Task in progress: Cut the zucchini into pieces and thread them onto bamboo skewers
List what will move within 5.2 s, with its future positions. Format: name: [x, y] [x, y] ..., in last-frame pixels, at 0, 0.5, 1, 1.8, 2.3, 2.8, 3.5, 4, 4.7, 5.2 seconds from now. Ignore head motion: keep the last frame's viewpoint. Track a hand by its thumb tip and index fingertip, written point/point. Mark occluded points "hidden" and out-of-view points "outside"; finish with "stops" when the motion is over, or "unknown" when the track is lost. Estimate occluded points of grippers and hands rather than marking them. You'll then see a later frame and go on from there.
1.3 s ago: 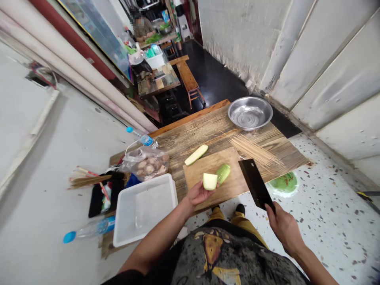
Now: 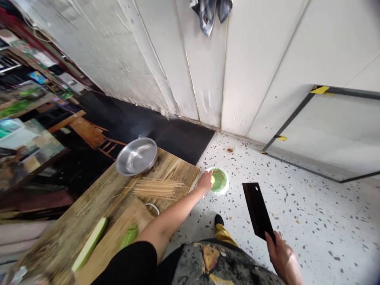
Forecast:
black cleaver with wooden handle: [258, 211] [244, 201] [214, 208] [166, 220] hidden hidden [147, 237] [127, 248] [133, 241] [131, 243]
short sliced zucchini half: [129, 237] [129, 237] [129, 237] [132, 230] [135, 210] [127, 218] stops
long zucchini half: [90, 243] [90, 243] [88, 241] [87, 241] [87, 241] [86, 240] [112, 272] [113, 275] [112, 273] [112, 272]
left hand: [212, 184]/[212, 170] [168, 190]/[168, 182] [78, 259]/[74, 249] [138, 240]/[134, 225] [140, 218]/[139, 204] [102, 230]/[96, 221] [113, 259]/[116, 261] [119, 258]/[126, 254] [116, 262]/[127, 250] [117, 262]/[127, 246]
right hand: [267, 236]/[266, 238] [249, 222]/[253, 228] unknown

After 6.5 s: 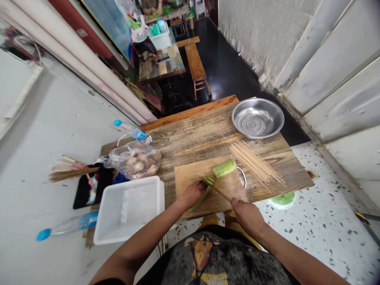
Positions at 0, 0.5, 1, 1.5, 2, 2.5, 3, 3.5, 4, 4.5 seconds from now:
black cleaver with wooden handle: [218, 191] [218, 191] [217, 191] [218, 191] [216, 193] [215, 193] [214, 191] [213, 194] [213, 195] [210, 196]
left hand: [204, 192]/[208, 189] [202, 192]/[207, 190] [203, 191]/[208, 188] [206, 187]/[207, 188] [201, 199]/[206, 196] [200, 195]/[207, 193] [201, 194]/[206, 192] [199, 196]/[205, 195] stops
right hand: [241, 210]/[236, 208] [241, 209]/[235, 208] [239, 208]/[235, 207] [240, 208]/[235, 206] [239, 213]/[234, 210] [237, 212]/[232, 209] [236, 208]/[231, 207] [237, 214]/[230, 212] [235, 213]/[230, 211] [232, 214]/[227, 212]

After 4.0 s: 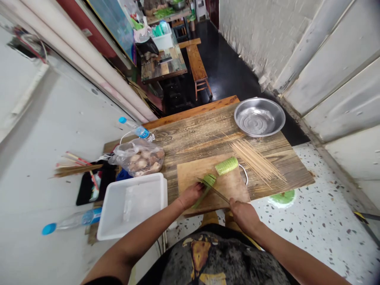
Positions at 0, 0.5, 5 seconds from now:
black cleaver with wooden handle: [216, 192] [213, 192] [205, 204]
left hand: [200, 193]/[206, 190] [201, 193]/[205, 192] [193, 205]/[199, 200]
right hand: [238, 209]/[233, 206] [235, 210]/[230, 208] [225, 222]/[223, 221]

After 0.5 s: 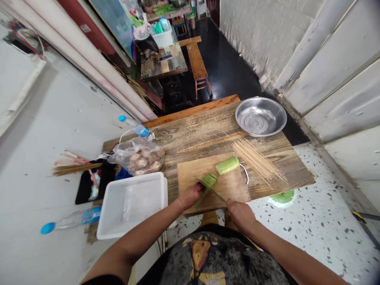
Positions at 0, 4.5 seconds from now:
black cleaver with wooden handle: [214, 192] [206, 203]
left hand: [202, 193]/[206, 191] [194, 205]/[200, 199]
right hand: [236, 210]/[230, 208] [225, 222]/[223, 220]

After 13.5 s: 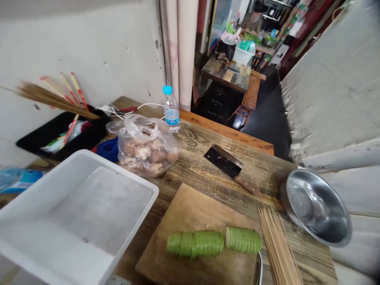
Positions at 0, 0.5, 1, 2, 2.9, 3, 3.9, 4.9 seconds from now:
long zucchini half: [195, 244] [195, 244] [195, 244] [214, 236] [199, 226] [229, 236] [208, 229] [196, 252]

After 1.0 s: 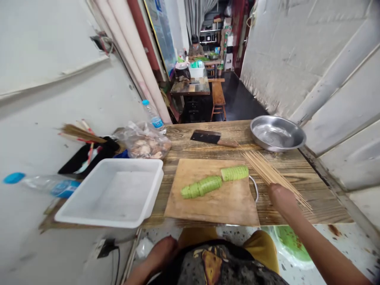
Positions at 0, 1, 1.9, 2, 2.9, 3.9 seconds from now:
long zucchini half: [201, 188] [214, 178] [201, 176] [227, 178] [209, 177] [197, 178]
single bamboo skewer: hidden [265, 205] [266, 206] [265, 206] [241, 205] [229, 197]
right hand: [275, 192]/[273, 194] [270, 227]/[267, 214] [270, 236]/[267, 232] [270, 235]/[267, 233] [250, 220]/[246, 217] [238, 216]/[233, 209]

